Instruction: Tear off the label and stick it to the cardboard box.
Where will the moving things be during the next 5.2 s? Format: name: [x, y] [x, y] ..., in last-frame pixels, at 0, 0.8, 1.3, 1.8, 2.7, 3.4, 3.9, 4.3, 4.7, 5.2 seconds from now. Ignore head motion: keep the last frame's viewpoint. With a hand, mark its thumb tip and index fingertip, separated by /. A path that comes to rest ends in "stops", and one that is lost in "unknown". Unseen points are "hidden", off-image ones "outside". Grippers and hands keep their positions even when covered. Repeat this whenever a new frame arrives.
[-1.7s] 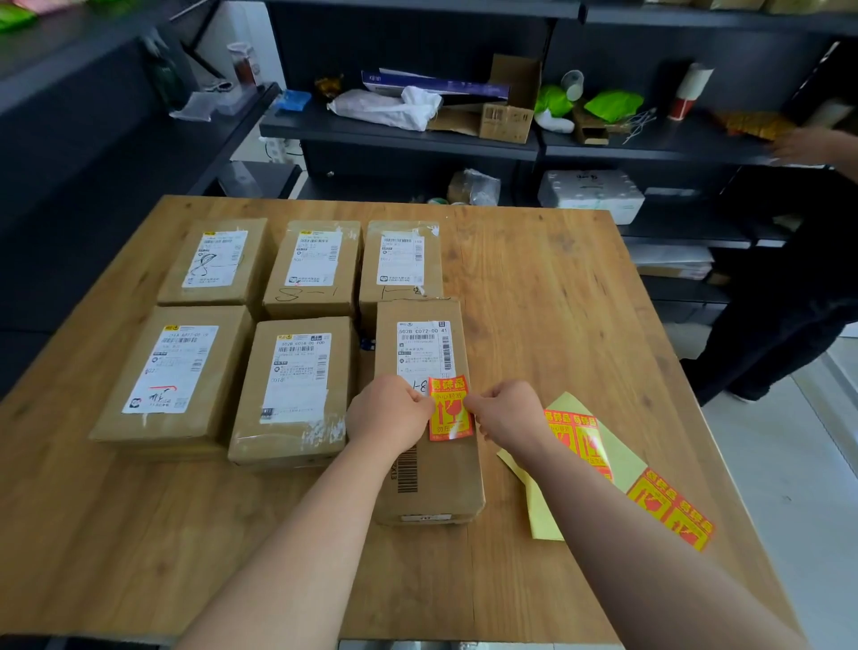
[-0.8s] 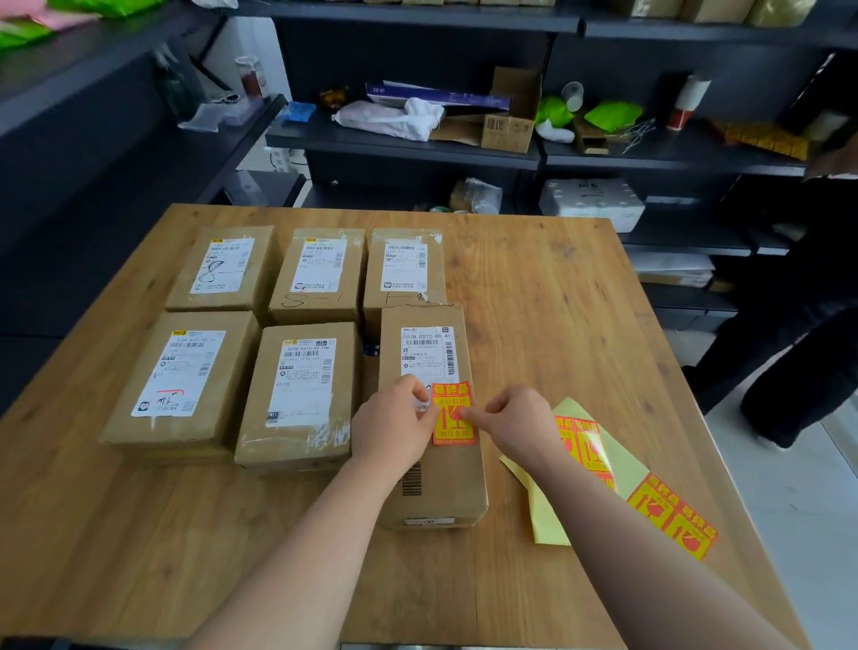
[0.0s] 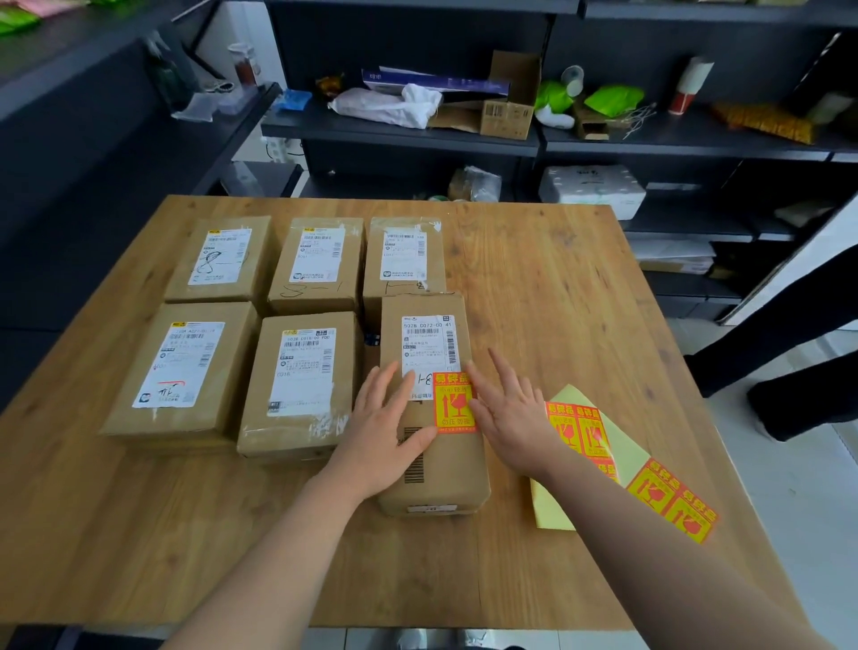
long cardboard box with printed barcode: [432, 402] [430, 403] [436, 412] [532, 343] [540, 236] stops
small taped cardboard box: [405, 261] [405, 261] [405, 261] [405, 261] [405, 261] [410, 259] [410, 268] [442, 317] [441, 371] [439, 386]
red and yellow fragile sticker: [454, 402] [440, 409] [459, 408] [559, 335] [560, 226] stops
left hand: [434, 423]/[411, 364] [425, 421]/[403, 367] [414, 446]/[401, 406] [510, 358]/[493, 319] [534, 245]/[524, 234] [457, 271]/[435, 237] [402, 299]/[381, 269] [425, 352]/[418, 332] [419, 419]/[412, 385] [433, 431]/[419, 393]
right hand: [469, 397]/[467, 357] [445, 420]/[437, 370] [474, 429]/[470, 413] [574, 354]/[565, 356] [569, 232]/[565, 236] [496, 264]/[499, 246] [433, 297]/[431, 275] [463, 356]/[457, 325] [459, 429]/[457, 388] [482, 440]/[488, 399]

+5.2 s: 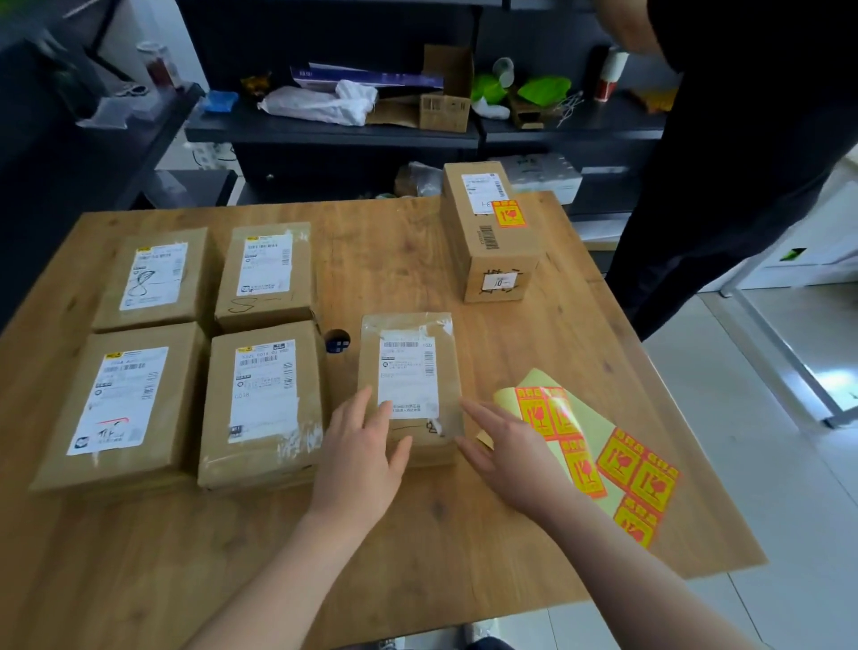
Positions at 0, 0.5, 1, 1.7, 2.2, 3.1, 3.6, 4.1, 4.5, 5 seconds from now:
red and yellow fragile sticker: [536, 410] [535, 414] [538, 420] [538, 422] [536, 424] [541, 423] [542, 427] [555, 431] [584, 404] [537, 423]
red and yellow fragile sticker: [583, 468] [578, 462] [578, 476] [589, 497] [583, 494] [586, 496] [587, 496] [564, 518] [564, 501] [565, 503]
folded yellow sticker backing sheet: [550, 446] [530, 450] [536, 474] [537, 476] [537, 475] [542, 478] [543, 480] [527, 488] [528, 477] [526, 485]
left hand: [409, 432]/[390, 396] [542, 461]/[514, 433] [530, 456]/[534, 465] [529, 458]/[543, 462] [529, 455]/[541, 455] [532, 458]/[548, 453] [523, 461]/[538, 463] [499, 461]/[500, 473] [489, 462]/[495, 478] [546, 423]/[554, 446]
right hand: [458, 435]/[460, 393] [560, 461]/[550, 427] [544, 458]/[534, 446] [551, 447]/[546, 449] [545, 450]/[541, 451] [550, 450]/[546, 453] [559, 438]/[556, 452] [590, 423]/[583, 432] [618, 400]/[610, 407] [566, 444]/[570, 445]

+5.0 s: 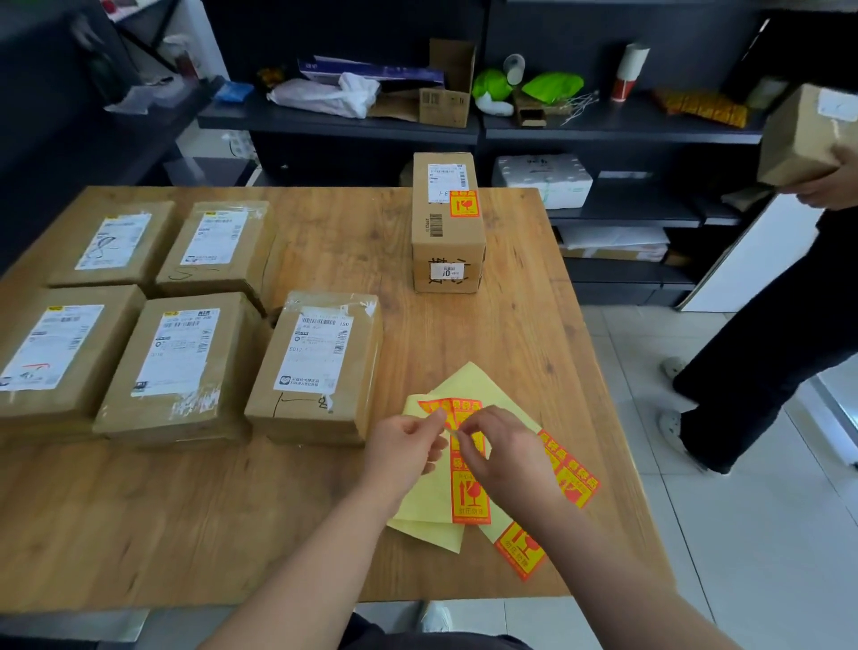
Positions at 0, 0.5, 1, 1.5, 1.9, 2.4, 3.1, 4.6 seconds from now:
red and yellow fragile sticker: [438, 411] [425, 416] [355, 404] [333, 384] [340, 383] stops
left hand: [440, 410]/[445, 435] [410, 429]/[417, 444] [331, 404]/[335, 418] [315, 374]/[308, 392] [324, 377]/[314, 390] [326, 377]/[314, 389] [328, 380]/[313, 388] [305, 390]/[316, 349]
right hand: [457, 434]/[463, 436] [429, 449]/[434, 437] [378, 397]/[382, 412] [356, 381]/[356, 398] [358, 376]/[363, 394] [358, 376]/[359, 391] [357, 379]/[362, 392] [308, 408]/[357, 392]

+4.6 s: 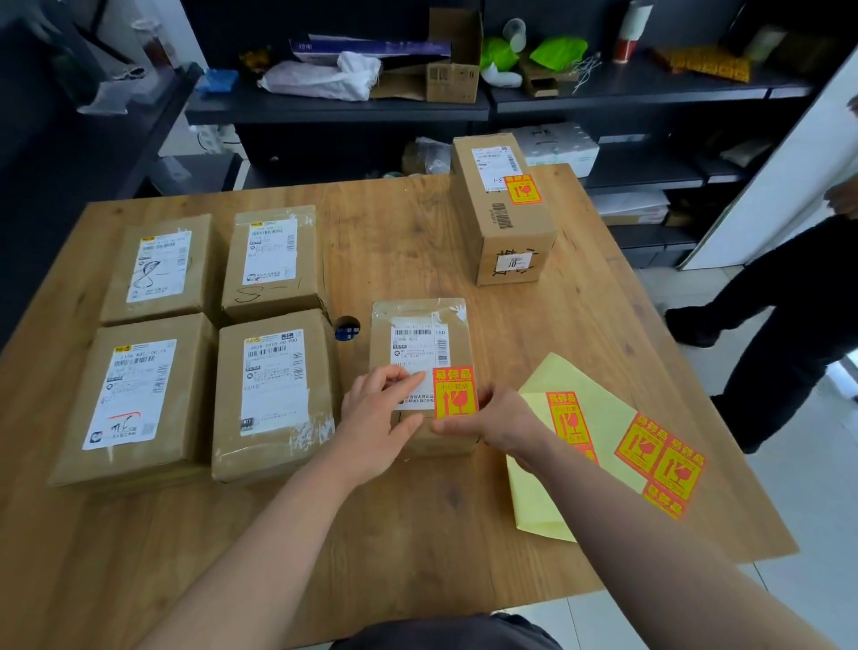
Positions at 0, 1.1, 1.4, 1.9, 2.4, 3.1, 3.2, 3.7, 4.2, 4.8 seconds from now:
small taped cardboard box: [422, 370] [421, 346] [409, 249] [401, 206] [402, 210] [402, 219] stops
cardboard box with wrinkled clear tape: [275, 394] [275, 394] [275, 394] [275, 394] [275, 394] [289, 396] [290, 395] [368, 412] [375, 421] [376, 424]
red and yellow fragile sticker: [454, 395] [458, 372] [445, 268] [425, 215] stops
left hand: [422, 408]/[421, 362] [408, 383]/[377, 335] [399, 285]/[366, 246] [390, 227]/[363, 196] [389, 225]/[380, 202] [269, 403]/[244, 372] [271, 415]/[248, 393] [358, 453]/[336, 415] [436, 456]/[419, 415] [583, 517]/[540, 489]
right hand: [432, 425]/[463, 401] [464, 374]/[461, 373] [452, 264]/[447, 269] [429, 212]/[433, 224] [429, 219]/[435, 223] [313, 385]/[321, 355] [307, 403]/[316, 378] [394, 440]/[401, 401] [487, 451]/[489, 411] [588, 516]/[574, 473]

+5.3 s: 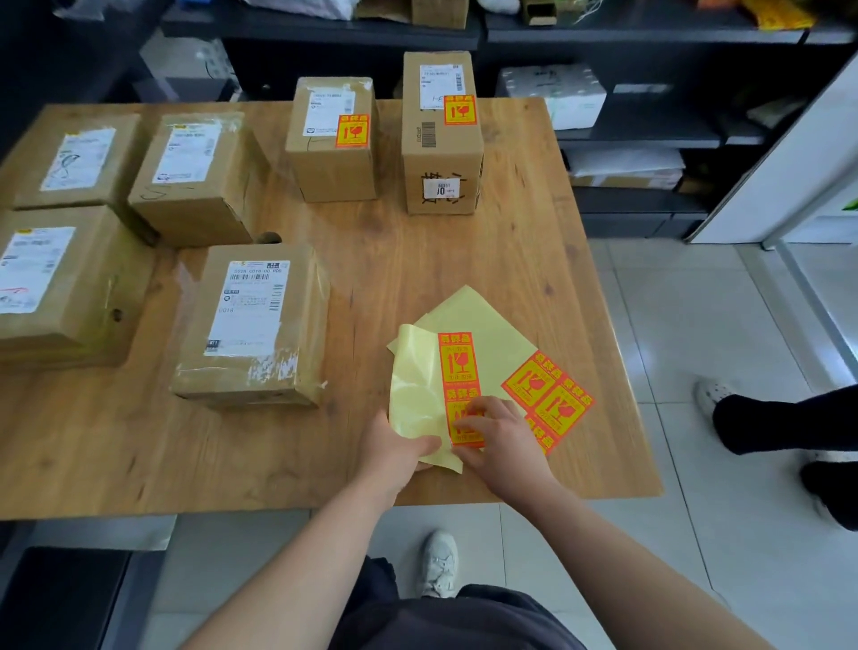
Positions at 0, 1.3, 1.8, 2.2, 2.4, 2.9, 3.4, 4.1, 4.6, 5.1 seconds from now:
red and yellow fragile sticker: [465, 415] [456, 397] [454, 405] [475, 390] [502, 370] [444, 354] [392, 349] [275, 342] [275, 349] [277, 352]
folded yellow sticker backing sheet: [432, 395] [424, 376] [418, 383] [414, 379] [405, 377] stops
left hand: [439, 442]/[417, 412] [434, 419]/[423, 396] [414, 422]/[392, 404] [403, 425]/[379, 409] [398, 424]/[373, 408] [431, 359]/[428, 388] [382, 356]/[387, 369] [253, 337]/[247, 356] [254, 341]/[244, 355] [262, 344]/[248, 355]
right hand: [450, 441]/[450, 420] [458, 425]/[453, 423] [479, 410]/[473, 417] [517, 383]/[513, 393] [539, 365]/[531, 376] [470, 374]/[474, 380] [405, 357]/[413, 357] [305, 336]/[306, 352] [299, 341]/[303, 359] [300, 340]/[299, 358]

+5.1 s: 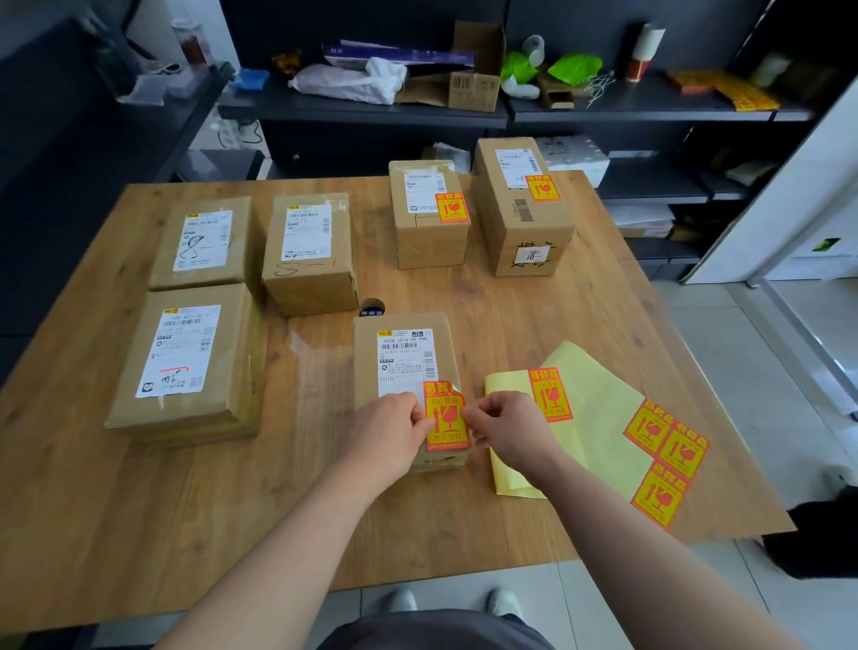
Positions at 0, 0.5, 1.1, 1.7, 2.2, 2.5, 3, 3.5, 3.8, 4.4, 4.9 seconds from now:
cardboard box with wrinkled clear tape: [408, 383] [408, 383] [408, 383] [408, 383] [406, 387] [408, 391] [408, 390] [432, 323] [448, 284] [445, 277] [445, 277]
red and yellow fragile sticker: [445, 415] [447, 417] [445, 418] [445, 418] [434, 432] [443, 419] [445, 417] [466, 342] [479, 298] stops
left hand: [433, 409]/[419, 420] [433, 411]/[418, 421] [433, 418]/[432, 389] [427, 414]/[424, 372] [403, 419]/[389, 375] [399, 422]/[384, 374] [395, 424]/[355, 376] [410, 340]/[391, 309] [431, 300]/[412, 286] [408, 275]/[378, 249] [294, 278]/[269, 251]
right hand: [464, 403]/[466, 421] [461, 406]/[466, 420] [459, 411]/[454, 396] [450, 410]/[446, 373] [430, 427]/[416, 386] [452, 422]/[449, 375] [459, 416]/[462, 378] [474, 333]/[469, 334] [483, 288]/[480, 292] [464, 265]/[469, 243] [336, 264]/[348, 245]

